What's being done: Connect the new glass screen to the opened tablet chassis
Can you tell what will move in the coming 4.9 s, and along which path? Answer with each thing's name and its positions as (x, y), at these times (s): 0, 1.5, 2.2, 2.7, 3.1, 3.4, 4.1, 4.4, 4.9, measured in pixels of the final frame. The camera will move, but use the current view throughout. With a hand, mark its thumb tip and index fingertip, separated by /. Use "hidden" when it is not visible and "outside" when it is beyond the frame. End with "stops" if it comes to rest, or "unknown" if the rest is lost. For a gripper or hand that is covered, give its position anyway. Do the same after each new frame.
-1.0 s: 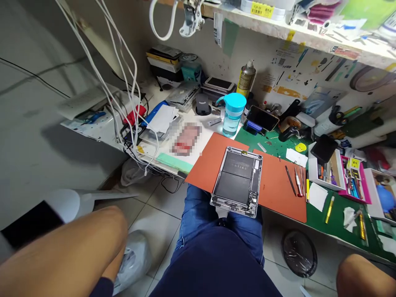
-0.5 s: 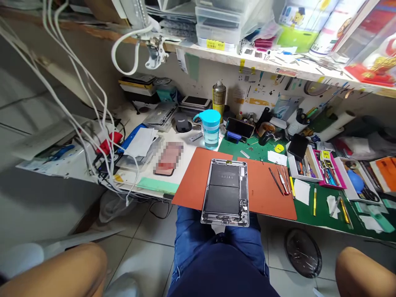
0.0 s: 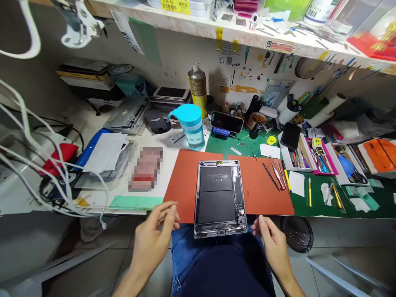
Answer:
red-capped precision screwdriver: (277, 174) (277, 174) (266, 176) (238, 140) (240, 144) (238, 144) (235, 152) stops
right hand: (261, 218)/(253, 223) (279, 177)/(278, 178) (258, 172)/(261, 175) (232, 133)/(241, 127) (230, 139)/(238, 135) (229, 139)/(238, 135) (222, 148)/(232, 139) (226, 146)/(234, 139) (227, 146)/(234, 138)

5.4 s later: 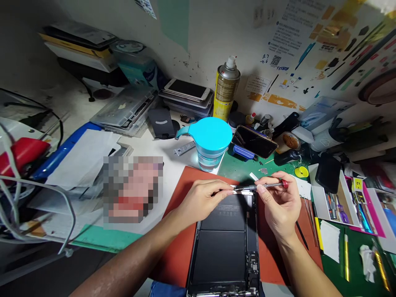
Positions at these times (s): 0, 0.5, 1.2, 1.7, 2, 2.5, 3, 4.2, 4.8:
red-capped precision screwdriver: (261, 186) (260, 186) (260, 186) (258, 186) (260, 188) (256, 188) (255, 188) (250, 190) (255, 189)
left hand: (231, 191)/(234, 192) (230, 191)/(234, 192) (230, 191)/(233, 193) (231, 194)/(234, 188) (223, 194)/(232, 193) (224, 209)/(237, 202) (224, 209)/(237, 202) (226, 209)/(237, 200) (225, 212)/(236, 203)
right hand: (260, 188)/(273, 177) (259, 188)/(272, 177) (259, 188)/(271, 177) (260, 185)/(271, 175) (259, 187)/(266, 177) (256, 189)/(256, 181) (255, 190)/(253, 183) (249, 192)/(247, 187) (256, 189)/(257, 180)

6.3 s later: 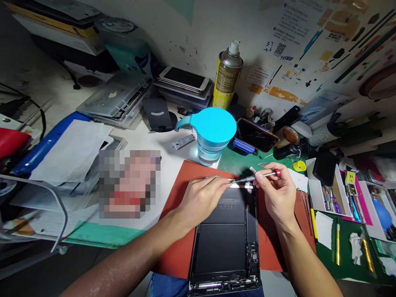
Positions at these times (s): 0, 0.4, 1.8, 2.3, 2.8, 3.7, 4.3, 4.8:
red-capped precision screwdriver: (255, 177) (256, 177) (254, 178) (249, 184) (246, 184) (235, 185) stops
left hand: (227, 184)/(231, 185) (227, 184)/(231, 185) (230, 186)/(229, 183) (218, 206)/(220, 210) (218, 212)/(218, 216) (232, 238)/(228, 230) (233, 221)/(232, 216) (234, 220)/(232, 214)
right hand: (258, 175)/(266, 169) (259, 176)/(267, 170) (259, 177)/(267, 170) (248, 188)/(250, 178) (246, 187)/(246, 179) (234, 186)/(227, 183) (231, 184)/(229, 186) (231, 183)/(233, 188)

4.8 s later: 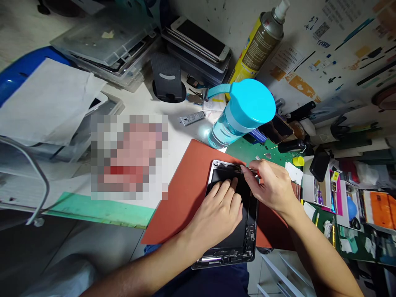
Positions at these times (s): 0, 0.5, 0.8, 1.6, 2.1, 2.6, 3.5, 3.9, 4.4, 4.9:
red-capped precision screwdriver: (248, 169) (249, 170) (248, 171) (249, 171) (251, 170) (270, 175) (266, 174) (265, 174) stops
left hand: (240, 204)/(237, 198) (240, 203)/(236, 198) (241, 203)/(239, 191) (241, 203)/(239, 189) (240, 203)/(239, 189) (241, 202)/(240, 187) stops
right hand: (247, 168)/(248, 174) (248, 168)/(248, 173) (246, 169)/(248, 174) (246, 166)/(250, 173) (249, 168)/(253, 175) (272, 173)/(278, 177) (265, 175)/(267, 175) (265, 171)/(266, 175) stops

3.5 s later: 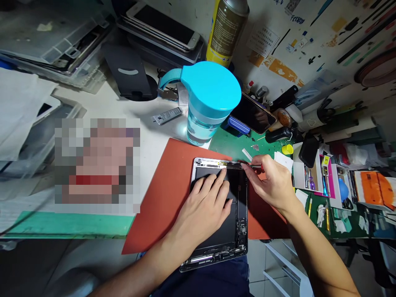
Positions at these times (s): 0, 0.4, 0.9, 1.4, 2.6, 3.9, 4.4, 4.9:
red-capped precision screwdriver: (248, 167) (247, 167) (245, 167) (244, 167) (259, 168) (252, 166) stops
right hand: (248, 168)/(249, 168) (247, 164)/(249, 168) (247, 162)/(251, 171) (247, 162)/(250, 170) (261, 166)/(268, 168) (256, 164)/(258, 168) stops

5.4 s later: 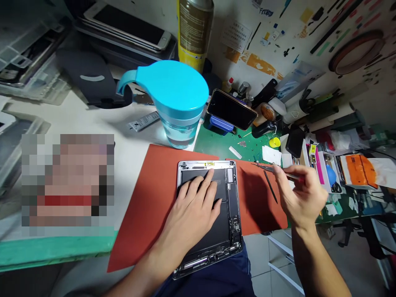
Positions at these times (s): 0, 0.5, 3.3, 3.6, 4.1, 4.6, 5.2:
opened tablet chassis: (207, 214) (207, 214) (207, 214) (207, 214) (202, 226) (199, 223) (198, 224)
red-capped precision screwdriver: (278, 172) (268, 190) (266, 196) stops
metal tweezers: (282, 188) (282, 188) hidden (285, 201) (240, 186) (231, 177) (232, 177)
left hand: (217, 199)/(215, 184) (217, 199)/(216, 183) (201, 185)/(196, 157) (194, 180)/(197, 158) (196, 217)/(207, 202) (204, 216)/(212, 201) (203, 216)/(211, 200)
right hand: (272, 171)/(281, 172) (267, 199)/(268, 198) unknown

